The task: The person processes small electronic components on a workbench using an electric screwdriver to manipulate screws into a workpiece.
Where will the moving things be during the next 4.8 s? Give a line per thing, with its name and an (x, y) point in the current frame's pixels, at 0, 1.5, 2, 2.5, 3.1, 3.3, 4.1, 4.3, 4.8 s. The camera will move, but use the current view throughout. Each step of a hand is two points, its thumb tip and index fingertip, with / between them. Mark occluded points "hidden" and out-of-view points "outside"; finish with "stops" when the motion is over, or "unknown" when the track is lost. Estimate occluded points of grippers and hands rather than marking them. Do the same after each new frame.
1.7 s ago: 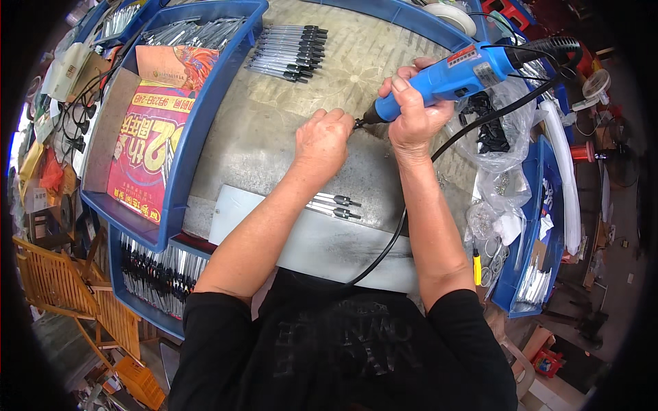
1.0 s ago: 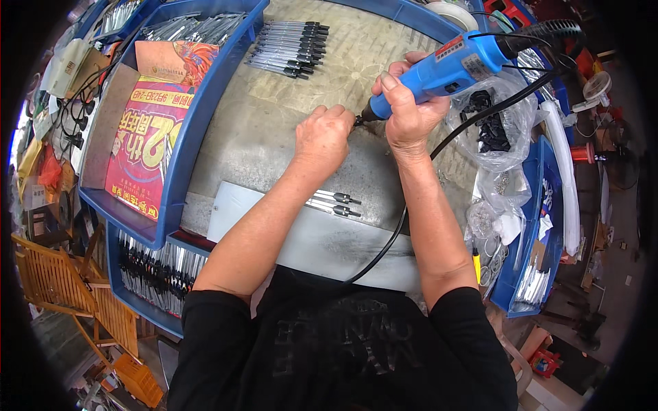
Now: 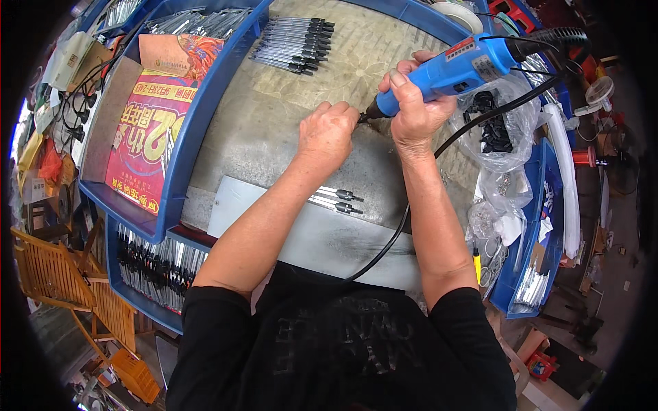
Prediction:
blue electric screwdriver: (445, 74) (492, 119) (468, 89) (458, 85) (432, 52) (415, 52) (510, 188) (508, 190) (504, 188)
metal rod with black tip: hidden (367, 125) (367, 125) (369, 125) (372, 125) (370, 124) (345, 178) (341, 183) (334, 184)
right hand: (397, 75)/(417, 53) (449, 108)/(467, 87) (424, 85)/(440, 66) (415, 81)/(431, 63) (382, 66)/(399, 52) (373, 71)/(392, 52) (484, 174)/(503, 151) (485, 176)/(502, 154) (481, 177)/(498, 156)

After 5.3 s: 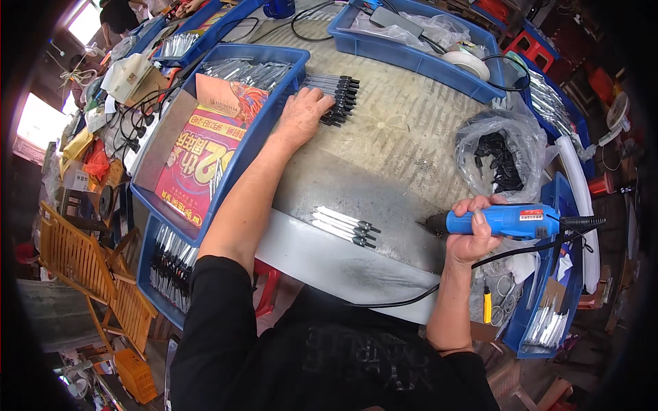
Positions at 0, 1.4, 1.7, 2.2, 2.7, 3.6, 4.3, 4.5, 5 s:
blue electric screwdriver: (503, 221) (503, 219) (503, 219) (501, 219) (490, 167) (467, 141) (459, 136) (500, 175) (507, 209)
metal rod with black tip: (325, 119) (383, 171) (392, 172) (394, 172) (393, 172) (393, 173) (394, 174) (396, 181) (382, 184)
left hand: (324, 109)/(329, 103) (373, 176)/(371, 170) (383, 175)/(380, 169) (385, 175)/(381, 172) (388, 177)/(383, 173) (388, 178)/(387, 175) (388, 175)/(388, 173) (385, 180)/(385, 176) (368, 184)/(365, 181)
right hand: (478, 212)/(497, 192) (477, 209)/(493, 191) (478, 209)/(493, 191) (474, 208)/(492, 190) (454, 156)/(473, 139) (430, 137)/(449, 122) (412, 138)/(431, 118) (455, 159)/(482, 136) (479, 197)/(498, 180)

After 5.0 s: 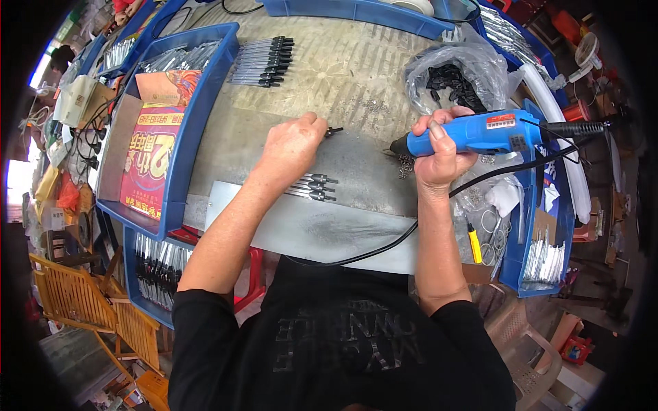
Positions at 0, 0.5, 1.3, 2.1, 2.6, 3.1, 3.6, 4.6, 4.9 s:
blue electric screwdriver: (473, 134) (474, 134) (463, 119) (416, 77) (396, 66) (421, 85) (474, 148) (468, 151) (469, 152)
metal rod with black tip: (329, 132) (344, 131) (348, 133) (353, 135) (354, 135) (350, 133) (318, 164) (309, 170) (309, 170)
left hand: (318, 137)/(315, 135) (338, 137)/(332, 134) (338, 139)/(336, 138) (343, 141)/(340, 140) (340, 141)/(341, 139) (338, 137)/(337, 136) (308, 165)/(311, 162) (259, 81)/(262, 74) (260, 82)/(264, 73)
right hand: (437, 124)/(456, 105) (440, 124)/(455, 106) (428, 114)/(443, 95) (372, 83)/(389, 62) (352, 78)/(366, 63) (362, 92)/(385, 66) (442, 140)/(459, 117) (439, 145)/(458, 122) (438, 147)/(455, 125)

